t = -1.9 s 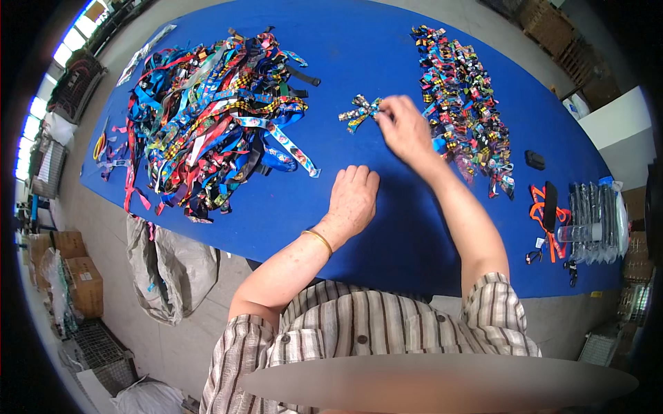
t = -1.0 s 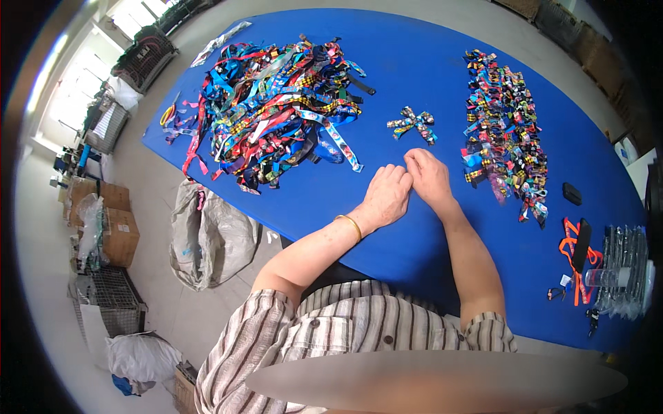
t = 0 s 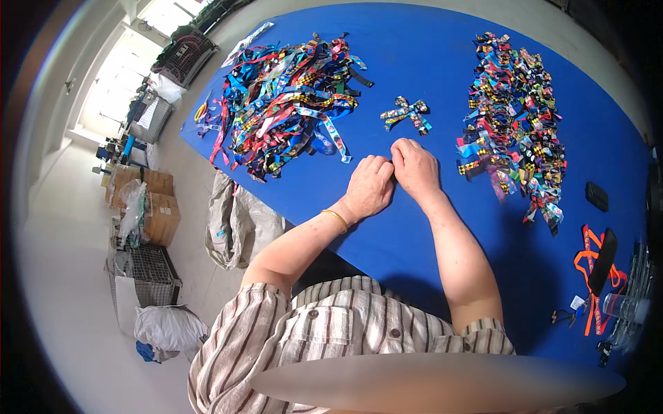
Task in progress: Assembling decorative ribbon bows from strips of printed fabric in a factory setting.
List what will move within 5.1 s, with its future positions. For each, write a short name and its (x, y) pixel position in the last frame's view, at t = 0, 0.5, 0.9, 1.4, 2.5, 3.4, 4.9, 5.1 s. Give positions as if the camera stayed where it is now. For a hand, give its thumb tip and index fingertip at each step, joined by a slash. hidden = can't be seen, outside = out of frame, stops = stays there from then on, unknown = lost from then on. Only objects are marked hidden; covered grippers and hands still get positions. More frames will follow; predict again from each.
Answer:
blue cartoon-print ribbon: hidden hidden hidden (330, 122) (388, 178) (406, 187) (423, 205) (426, 206)
left hand: (388, 178)/(391, 171) (386, 180)/(392, 173) (343, 132)/(343, 125) (328, 112)/(324, 109) (358, 175)/(362, 173) (343, 163)/(353, 154) (360, 186)/(370, 171) (359, 186)/(368, 173)
right hand: (396, 148)/(398, 149) (399, 155)/(401, 155) (398, 158)/(400, 157) (397, 158)/(398, 157) (446, 197)/(449, 192) (477, 257)/(480, 236) (506, 262)/(504, 248) (518, 264)/(515, 254)

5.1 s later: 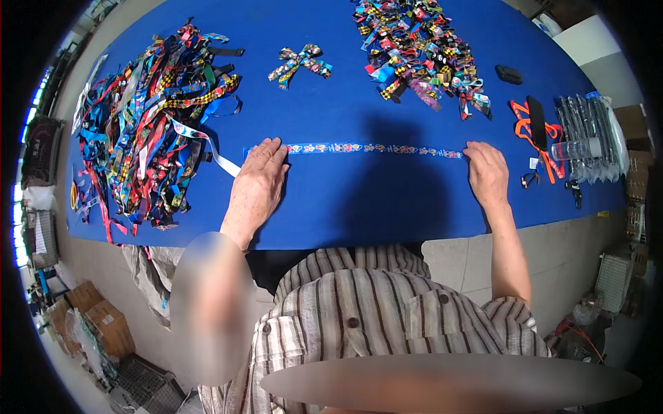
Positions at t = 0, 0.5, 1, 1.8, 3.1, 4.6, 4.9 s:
blue cartoon-print ribbon: (365, 148) (350, 148) (362, 148) (325, 128) (343, 124) (320, 109) (319, 110)
left hand: (282, 166)/(284, 147) (321, 163)/(327, 146) (290, 161)/(295, 143) (312, 132)/(315, 127) (337, 125)/(341, 125) (305, 101)/(312, 105) (301, 99)/(311, 104)
right hand: (474, 158)/(467, 150) (369, 149)/(370, 146) (458, 143)/(459, 143) (334, 127)/(336, 126) (345, 120)/(337, 110) (339, 139)/(337, 126) (336, 140)/(334, 125)

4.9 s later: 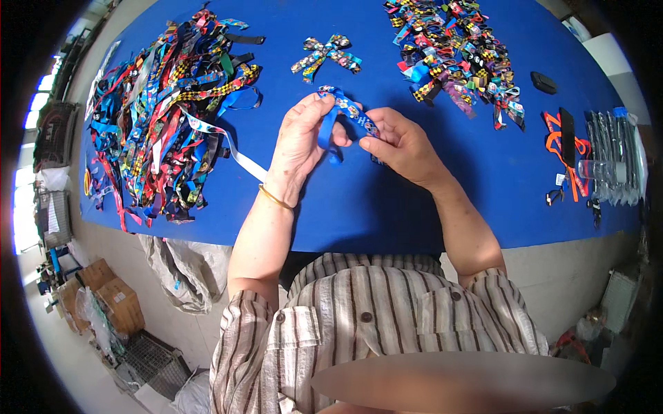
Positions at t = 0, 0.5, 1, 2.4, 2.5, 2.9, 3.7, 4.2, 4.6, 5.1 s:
blue cartoon-print ribbon: (347, 109) (346, 114) (350, 120) (365, 129) (365, 129) (367, 132) (369, 129) (363, 114) (355, 113) (352, 122)
left hand: (328, 96)/(339, 102) (328, 100)/(341, 104) (337, 109)/(345, 113) (352, 123)/(358, 129) (353, 124)/(359, 130) (361, 130)/(369, 134) (356, 128)/(369, 131) (345, 110)/(357, 107) (331, 102)/(344, 98) (333, 106)/(342, 104)
right hand: (363, 142)/(362, 125) (378, 124)/(374, 119) (382, 116)/(373, 116) (384, 112)/(375, 121) (383, 113)/(374, 122) (382, 112)/(371, 113) (388, 112)/(389, 101) (391, 108)/(395, 94) (387, 112)/(391, 96) (387, 113)/(388, 101)

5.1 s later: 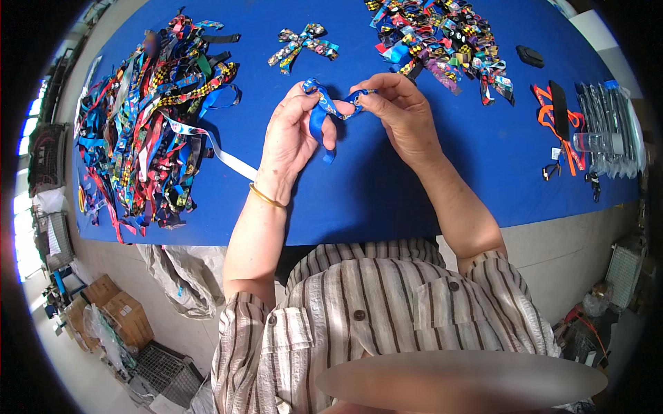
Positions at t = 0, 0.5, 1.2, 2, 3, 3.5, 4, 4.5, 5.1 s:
left hand: (311, 94)/(320, 92) (307, 94)/(318, 93) (317, 90)/(326, 95) (325, 94)/(335, 96) (321, 92)/(329, 95) (315, 88)/(323, 88) (320, 95)/(329, 90) (319, 94)/(329, 88) (334, 103)/(328, 100)
right hand: (367, 96)/(367, 83) (366, 95)/(364, 86) (362, 97)/(363, 94) (356, 101)/(355, 102) (352, 114)/(346, 118) (354, 105)/(355, 115) (357, 104)/(355, 108) (357, 104)/(356, 106) (352, 117)/(354, 117)

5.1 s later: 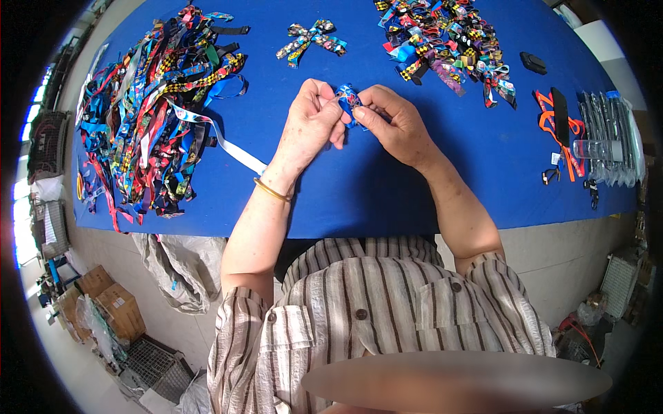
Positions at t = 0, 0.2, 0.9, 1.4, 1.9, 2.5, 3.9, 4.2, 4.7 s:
blue cartoon-print ribbon: (348, 102) (352, 103) (360, 116) (347, 111) (341, 114) (349, 127) (356, 113) (366, 123) (360, 119)
left hand: (341, 98)/(335, 95) (348, 103)/(343, 99) (358, 108)/(352, 107) (344, 97)/(340, 101) (347, 118)/(331, 115) (345, 137)/(327, 128) (343, 117)/(335, 116) (348, 124)/(345, 124) (351, 124)/(352, 122)
right hand: (358, 112)/(360, 112) (362, 112)/(365, 110) (363, 102)/(364, 109) (362, 115)/(365, 109) (360, 127)/(361, 117) (356, 137)/(356, 122) (354, 120)/(360, 115) (365, 103)/(361, 121) (362, 109)/(357, 117)

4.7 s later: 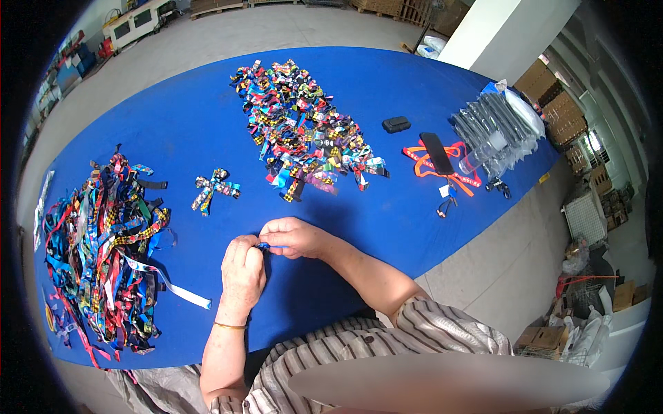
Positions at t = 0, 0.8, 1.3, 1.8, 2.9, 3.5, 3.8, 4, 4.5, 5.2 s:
blue cartoon-print ribbon: (263, 246) (262, 226) (260, 229) (255, 244) (258, 251) (258, 251) (258, 247) (257, 246) (255, 237) (251, 233)
left hand: (258, 253)/(256, 252) (249, 239)/(248, 231) (247, 247)/(259, 243) (255, 239)/(243, 223) (255, 247)/(250, 236) (258, 248)/(250, 237) (258, 248)/(248, 237) (257, 248)/(246, 236) (241, 233)/(244, 234) (249, 236)/(242, 230)
right hand: (262, 238)/(261, 245) (272, 212)/(273, 215) (270, 215)/(272, 217) (262, 227)/(263, 229) (264, 241)/(263, 239) (266, 240)/(263, 235) (267, 230)/(265, 228) (266, 231)/(264, 226) (262, 228)/(264, 226) (261, 229)/(258, 223)

